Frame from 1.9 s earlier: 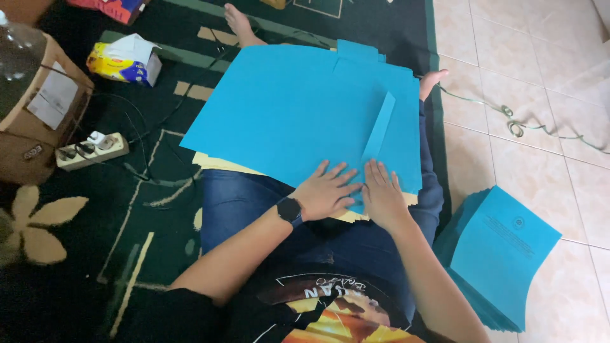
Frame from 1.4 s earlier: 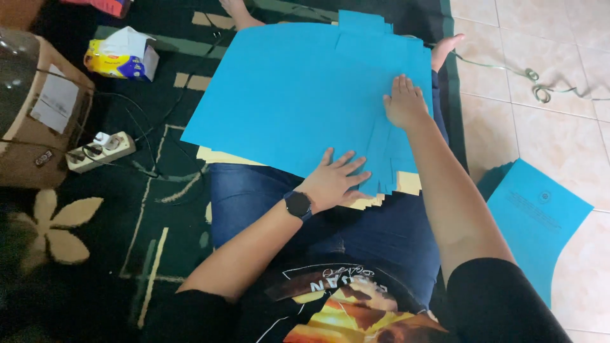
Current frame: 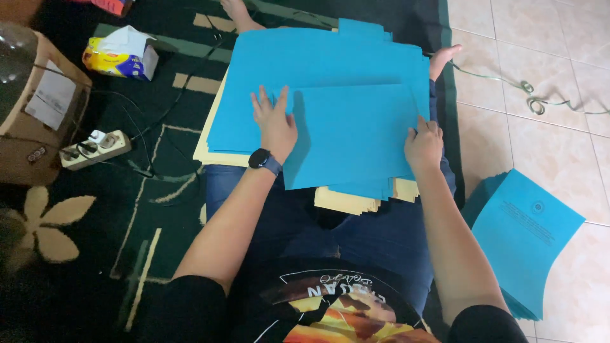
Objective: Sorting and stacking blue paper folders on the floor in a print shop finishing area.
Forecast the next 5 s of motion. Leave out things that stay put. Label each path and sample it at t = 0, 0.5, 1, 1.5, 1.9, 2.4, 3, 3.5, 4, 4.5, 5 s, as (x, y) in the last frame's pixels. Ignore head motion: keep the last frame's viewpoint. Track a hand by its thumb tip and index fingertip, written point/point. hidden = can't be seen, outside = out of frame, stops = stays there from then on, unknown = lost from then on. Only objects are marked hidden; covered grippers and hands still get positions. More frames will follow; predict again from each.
blue paper folder: (349, 135) (352, 136) (349, 137) (349, 138) (349, 135) (337, 135) (352, 143) (522, 156) (578, 241) (521, 234) (524, 233)
left hand: (287, 113)/(284, 87) (323, 127)/(316, 104) (315, 115)/(299, 94) (312, 115)/(298, 94) (312, 118)/(299, 95) (365, 163)/(359, 136) (326, 197)/(318, 160) (440, 175)/(446, 169) (494, 239)/(496, 222) (456, 261)/(468, 238) (459, 261)/(467, 240)
right hand: (412, 131)/(420, 119) (333, 121)/(334, 96) (385, 116)/(400, 97) (388, 138)/(403, 117) (321, 123)/(316, 100) (380, 110)/(392, 88) (415, 186)/(412, 164) (476, 206)/(496, 189) (597, 303)/outside (538, 288)/(553, 285) (526, 282)/(544, 287)

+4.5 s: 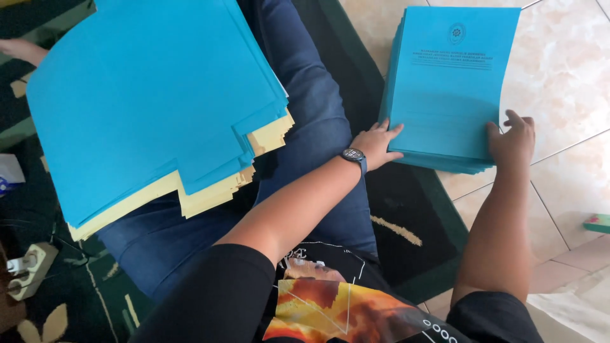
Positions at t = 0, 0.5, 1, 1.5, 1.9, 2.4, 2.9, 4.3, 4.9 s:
blue paper folder: (450, 84) (452, 81) (410, 111) stops
blue paper folder: (152, 100) (152, 100) (152, 100) (130, 105) (135, 103) (140, 98) (154, 97) (127, 120) (127, 118)
left hand: (399, 155)/(401, 123) (402, 153)/(401, 125) (244, 163)/(242, 144) (218, 173)/(183, 136) (212, 169)/(170, 135) (196, 163)/(194, 137) (212, 143)/(201, 122) (210, 169)/(222, 138) (220, 166)/(234, 150)
right hand: (493, 127)/(508, 114) (478, 129)/(501, 121) (328, 151)/(325, 130) (233, 162)/(215, 123) (230, 120)/(224, 100) (227, 135)/(223, 110) (236, 135)/(226, 111) (226, 145)/(229, 127) (235, 143)/(224, 115)

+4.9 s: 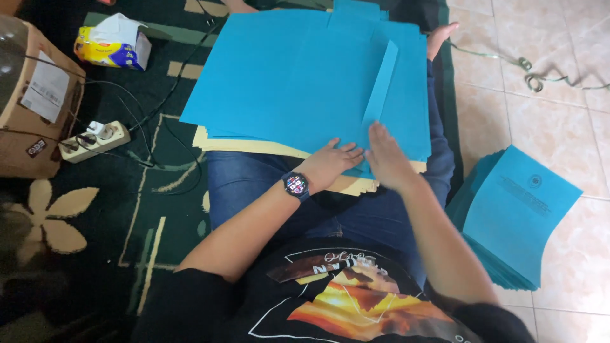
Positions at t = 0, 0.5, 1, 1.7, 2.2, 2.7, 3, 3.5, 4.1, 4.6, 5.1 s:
blue paper folder: (520, 208) (520, 208) (520, 208) (520, 208) (520, 208) (520, 208) (520, 208) (520, 208) (576, 209) (517, 219) (516, 219)
blue paper folder: (295, 81) (297, 83) (342, 86) (337, 126) (349, 124) (352, 124) (349, 118) (372, 112) (575, 209) (517, 219) (516, 219)
left hand: (342, 161)/(362, 156) (345, 170)/(365, 157) (335, 145)/(360, 147) (277, 109)/(263, 89) (321, 116)/(316, 93) (316, 112)/(307, 90) (329, 183)/(320, 127) (326, 145)/(346, 132) (512, 210)/(512, 197) (477, 243)/(467, 208) (459, 248)/(472, 218)
right hand: (370, 152)/(373, 128) (387, 73)/(396, 54) (444, 127)/(463, 93) (401, 122)/(413, 106) (326, 125)/(320, 102) (396, 126)/(411, 103) (404, 154)/(421, 131) (451, 157)/(468, 137) (594, 268)/outside (536, 268)/(547, 267) (530, 267)/(537, 269)

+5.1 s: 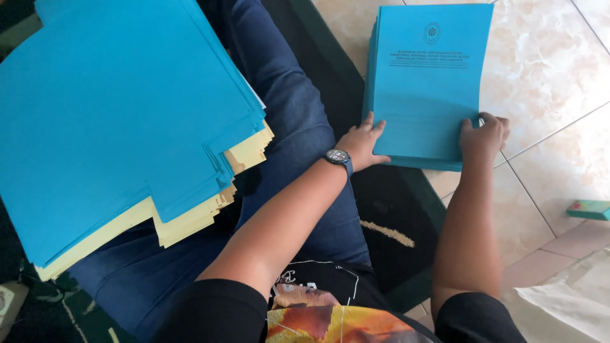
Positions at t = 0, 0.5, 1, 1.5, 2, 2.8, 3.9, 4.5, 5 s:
blue paper folder: (119, 119) (119, 119) (109, 124) (100, 131) (91, 134) (111, 124) (123, 116) (97, 149) (93, 158)
left hand: (386, 160)/(382, 120) (396, 166)/(384, 124) (201, 200)/(169, 160) (164, 183)/(163, 170) (148, 188)/(159, 179) (168, 165)/(170, 149) (177, 155)/(176, 135) (169, 203)/(179, 172) (185, 197)/(201, 170)
right hand: (469, 123)/(478, 118) (474, 130)/(490, 123) (229, 173)/(209, 156) (202, 154)/(200, 146) (191, 159)/(188, 165) (189, 170)/(184, 143) (202, 130)/(197, 131) (229, 139)/(217, 123) (202, 161)/(198, 145)

